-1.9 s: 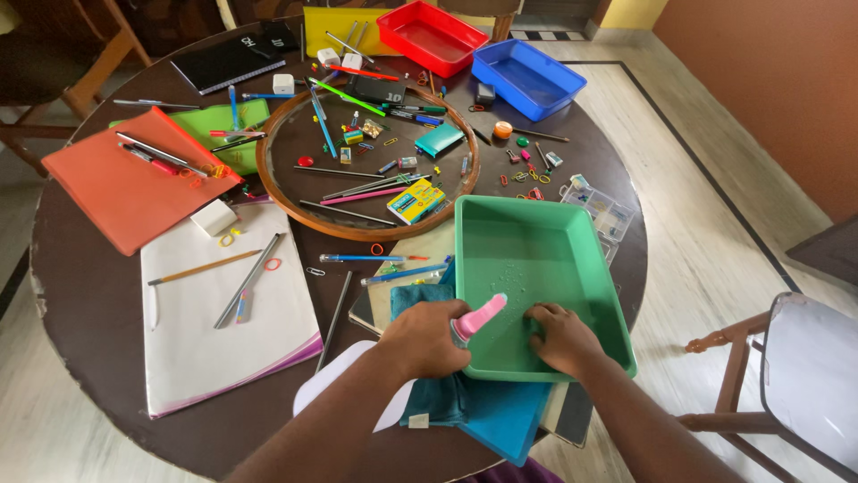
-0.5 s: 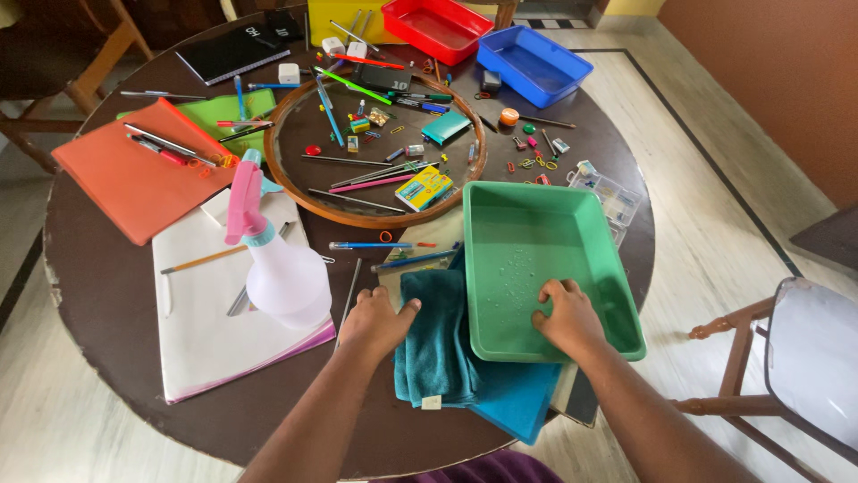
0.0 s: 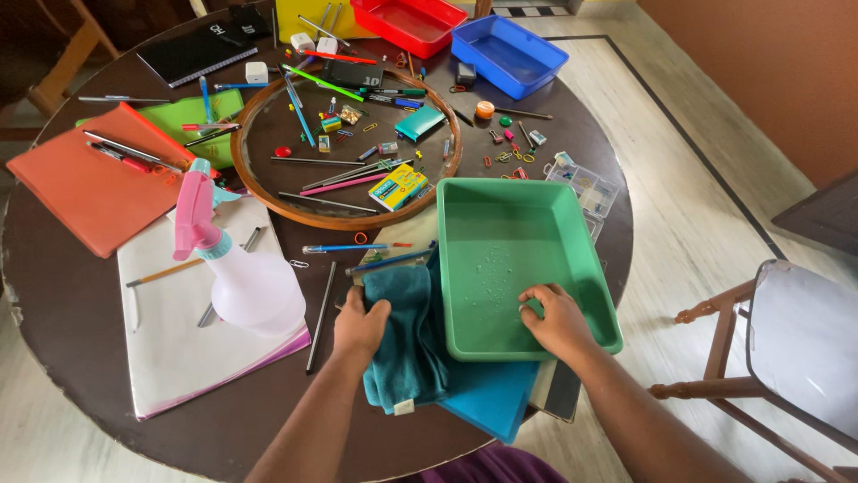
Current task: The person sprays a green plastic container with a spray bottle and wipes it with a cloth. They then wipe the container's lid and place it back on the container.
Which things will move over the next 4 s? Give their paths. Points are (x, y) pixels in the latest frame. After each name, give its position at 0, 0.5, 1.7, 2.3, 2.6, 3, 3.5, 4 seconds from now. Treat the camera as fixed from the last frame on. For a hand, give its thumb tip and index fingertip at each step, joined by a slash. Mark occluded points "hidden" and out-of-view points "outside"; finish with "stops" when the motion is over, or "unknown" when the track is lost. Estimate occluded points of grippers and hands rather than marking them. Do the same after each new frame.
green plastic tray: (523, 268) (526, 272) (529, 282) (530, 283) (526, 274) (510, 219) (484, 224) (475, 214)
teal cloth: (405, 335) (540, 219) (516, 226) (509, 246) (516, 204) (485, 155) (491, 144) (492, 145)
left hand: (384, 305)/(366, 288) (500, 232)/(485, 213) (457, 280)/(443, 274) (460, 279)/(445, 273) (464, 291)/(445, 258) (461, 254)/(431, 218) (448, 271)/(410, 214) (456, 260)/(411, 198)
right hand: (522, 310)/(523, 298) (513, 278)/(547, 211) (497, 280)/(470, 242) (506, 285)/(474, 266) (493, 232)/(473, 198) (451, 227)/(428, 178) (475, 162)/(487, 115) (487, 143)/(498, 101)

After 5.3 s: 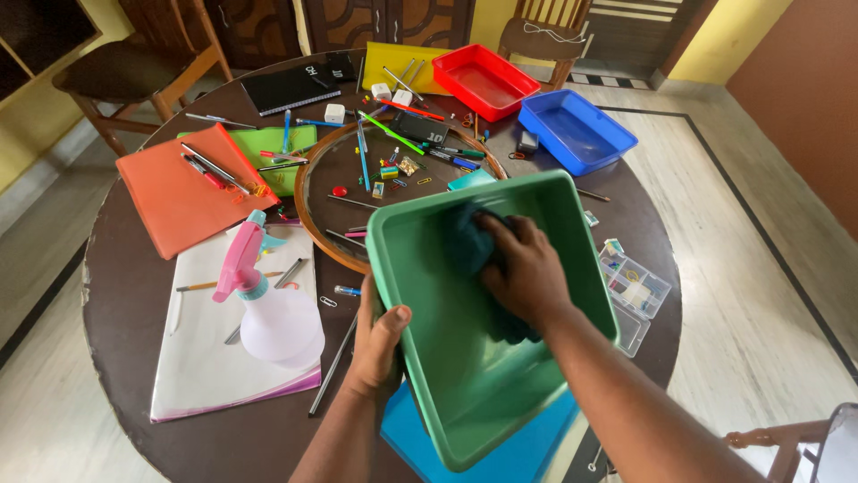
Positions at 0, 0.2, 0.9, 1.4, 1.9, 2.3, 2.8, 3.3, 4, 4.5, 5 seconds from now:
green plastic tray: (489, 311) (490, 311) (508, 323) (475, 283) (499, 273) (481, 219) (489, 223) (494, 247) (512, 245) (463, 197) (491, 245)
teal cloth: (485, 262) (536, 254) (518, 277) (477, 378) (464, 384) (531, 348) (515, 319) (497, 354) (535, 317) (505, 345) (639, 297)
left hand: (400, 305)/(392, 258) (409, 315)/(400, 260) (421, 313)/(414, 261) (414, 294)/(387, 229) (430, 286)/(408, 222) (356, 200)/(395, 176) (446, 275)/(417, 236) (444, 267)/(426, 238) (448, 278)/(425, 247) (489, 277)/(425, 242) (412, 206)/(379, 205)
right hand: (492, 263)/(486, 213) (526, 247)/(548, 200) (508, 263)/(541, 218) (503, 413)/(464, 355) (478, 435)/(455, 360) (526, 367)/(533, 316) (530, 352)/(506, 292) (514, 392)/(489, 333) (548, 350)/(531, 295) (493, 362)/(504, 317) (636, 319)/(625, 273)

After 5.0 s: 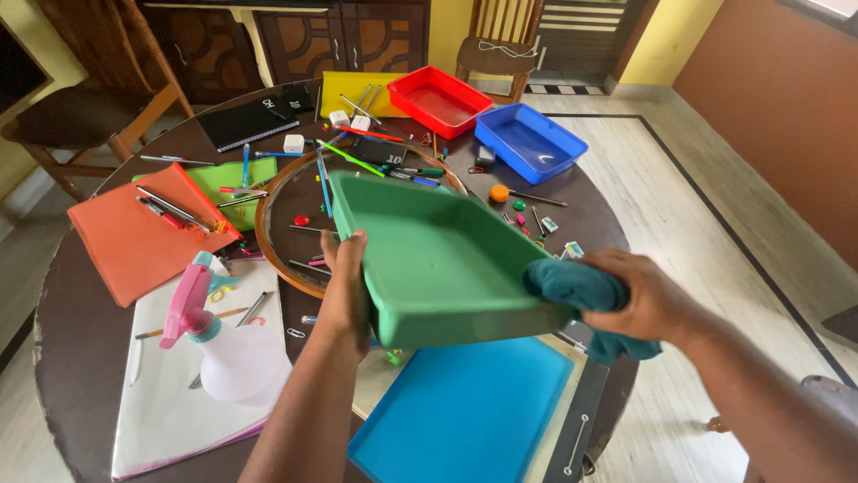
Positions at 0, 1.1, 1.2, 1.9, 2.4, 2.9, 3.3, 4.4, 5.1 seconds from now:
green plastic tray: (442, 262) (469, 252) (483, 250) (467, 286) (431, 281) (437, 282) (399, 212) (475, 306) (455, 256)
teal cloth: (587, 295) (542, 245) (606, 233) (545, 199) (445, 295) (444, 223) (522, 329) (625, 275) (554, 277)
left hand: (359, 234)/(331, 235) (356, 228)/(384, 268) (353, 228)/(383, 267) (429, 208)/(444, 232) (383, 185)/(412, 184) (366, 184)/(392, 174) (261, 222)/(288, 197) (347, 269)/(380, 292) (333, 277)/(373, 281)
right hand: (587, 316)/(572, 273) (530, 261)/(553, 205) (586, 219)/(608, 180) (535, 199)/(555, 143) (426, 355)/(425, 300) (443, 288)/(438, 230) (510, 359)/(529, 325) (635, 240)/(634, 234) (526, 302)/(538, 261)

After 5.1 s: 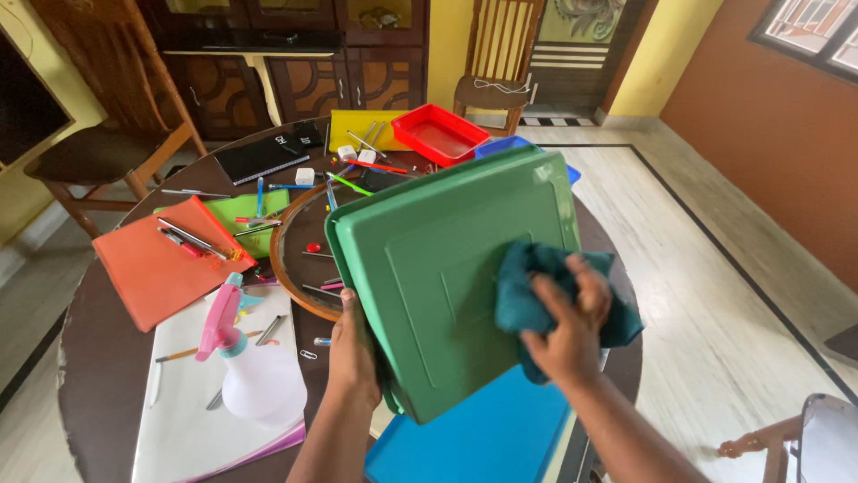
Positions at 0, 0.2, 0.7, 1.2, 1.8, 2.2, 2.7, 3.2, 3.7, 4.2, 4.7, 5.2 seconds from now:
green plastic tray: (459, 279) (467, 316) (445, 316) (483, 288) (516, 436) (503, 446) (490, 442) (490, 442) (489, 445) (454, 450) (569, 367) (483, 388)
spray bottle with pink trigger: (255, 366) (255, 366) (255, 366) (255, 366) (255, 366) (255, 366) (255, 366) (255, 366) (256, 376) (259, 389) (229, 467) (244, 472)
teal cloth: (552, 298) (588, 271) (523, 282) (605, 302) (661, 469) outside (708, 424) (574, 433) (516, 468) outside hidden hidden
left hand: (344, 300)/(381, 305) (355, 310)/(387, 322) (405, 299)/(394, 324) (343, 290)/(367, 311) outside outside/(415, 481) (395, 476)/(418, 448) (259, 353)/(188, 292) (278, 338)/(271, 279) (293, 350)/(287, 296) (313, 433)/(353, 368) (373, 445)/(391, 412)
right hand: (527, 323)/(536, 282) (593, 240)/(610, 217) (506, 322)/(497, 259) (644, 255)/(608, 244) (649, 398)/(631, 420) (663, 437)/(652, 435) (716, 383)/(732, 365) (559, 407)/(567, 365) outside/(461, 427) outside (690, 413)/(649, 375) (614, 443)/(589, 426)

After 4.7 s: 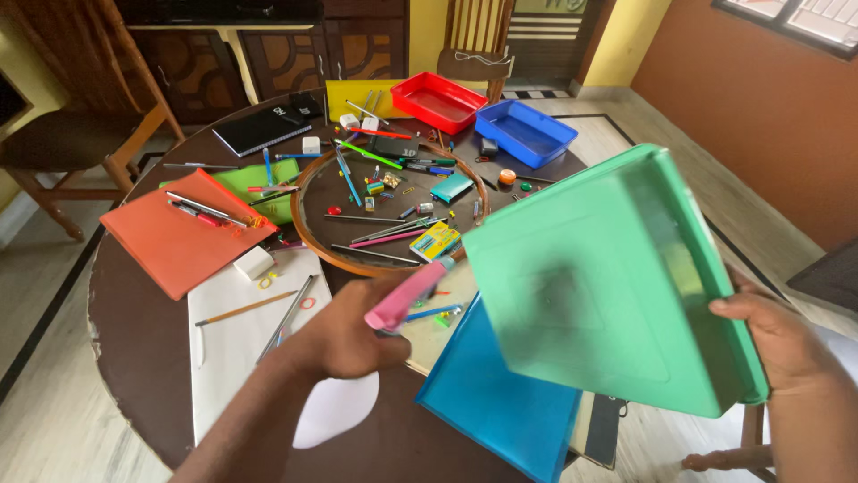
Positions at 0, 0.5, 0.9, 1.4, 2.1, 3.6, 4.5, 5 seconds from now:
green plastic tray: (610, 282) (528, 313) (526, 312) (523, 318) (514, 316) (505, 310) (544, 306) (597, 307)
spray bottle with pink trigger: (351, 369) (356, 377) (353, 368) (334, 377) (315, 395) (306, 326) stops
left hand: (403, 348)/(426, 293) (456, 354)/(461, 330) (454, 346)/(455, 319) (436, 356)/(440, 332) (421, 374)/(426, 352) (325, 298)/(273, 256) (403, 268)/(430, 281) (460, 281)/(477, 284)
right hand: (719, 308)/(677, 285) (646, 348)/(625, 335) (642, 351)/(629, 343) (638, 351)/(622, 344) (624, 340)/(603, 332) (619, 328)/(593, 317) (664, 313)/(647, 310) (679, 301)/(641, 287)

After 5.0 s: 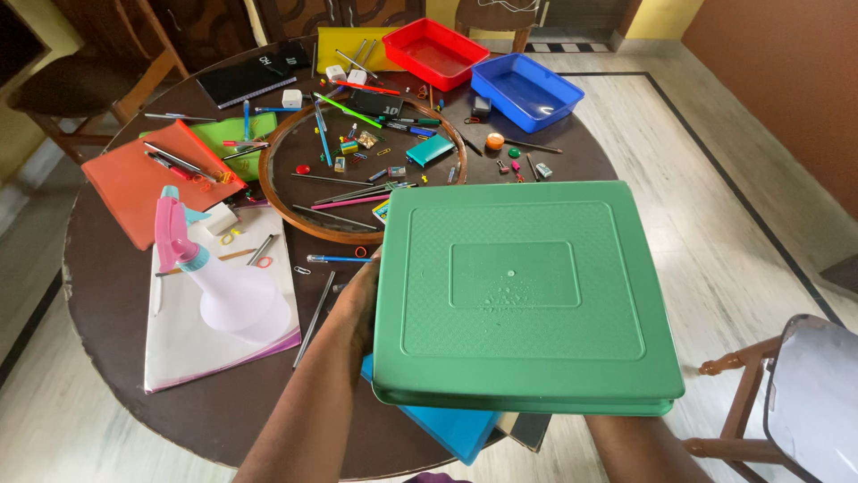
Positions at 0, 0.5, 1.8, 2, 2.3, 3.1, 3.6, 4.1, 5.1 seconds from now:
green plastic tray: (520, 293) (408, 215) (472, 266) (507, 262) (460, 247) (456, 268) (442, 225) (439, 242) (431, 236)
teal cloth: hidden (704, 264) (562, 197) (427, 210) (554, 177) (464, 193) (402, 271) (591, 216) (567, 200)
left hand: (384, 251)/(411, 255) (276, 242)/(300, 235) (363, 247)/(396, 255) (377, 235)/(408, 236) (334, 230)/(376, 238) (346, 238)/(376, 243) (327, 226)/(362, 235) (278, 229)/(326, 247) (318, 225)/(337, 250)
right hand: (623, 294)/(585, 276) (603, 250)/(618, 230) (532, 164)/(585, 130) (389, 247)/(418, 179) (530, 145)/(582, 100) (443, 198)/(480, 143) (383, 298)/(411, 227) (589, 152)/(574, 141) (536, 169)/(553, 146)

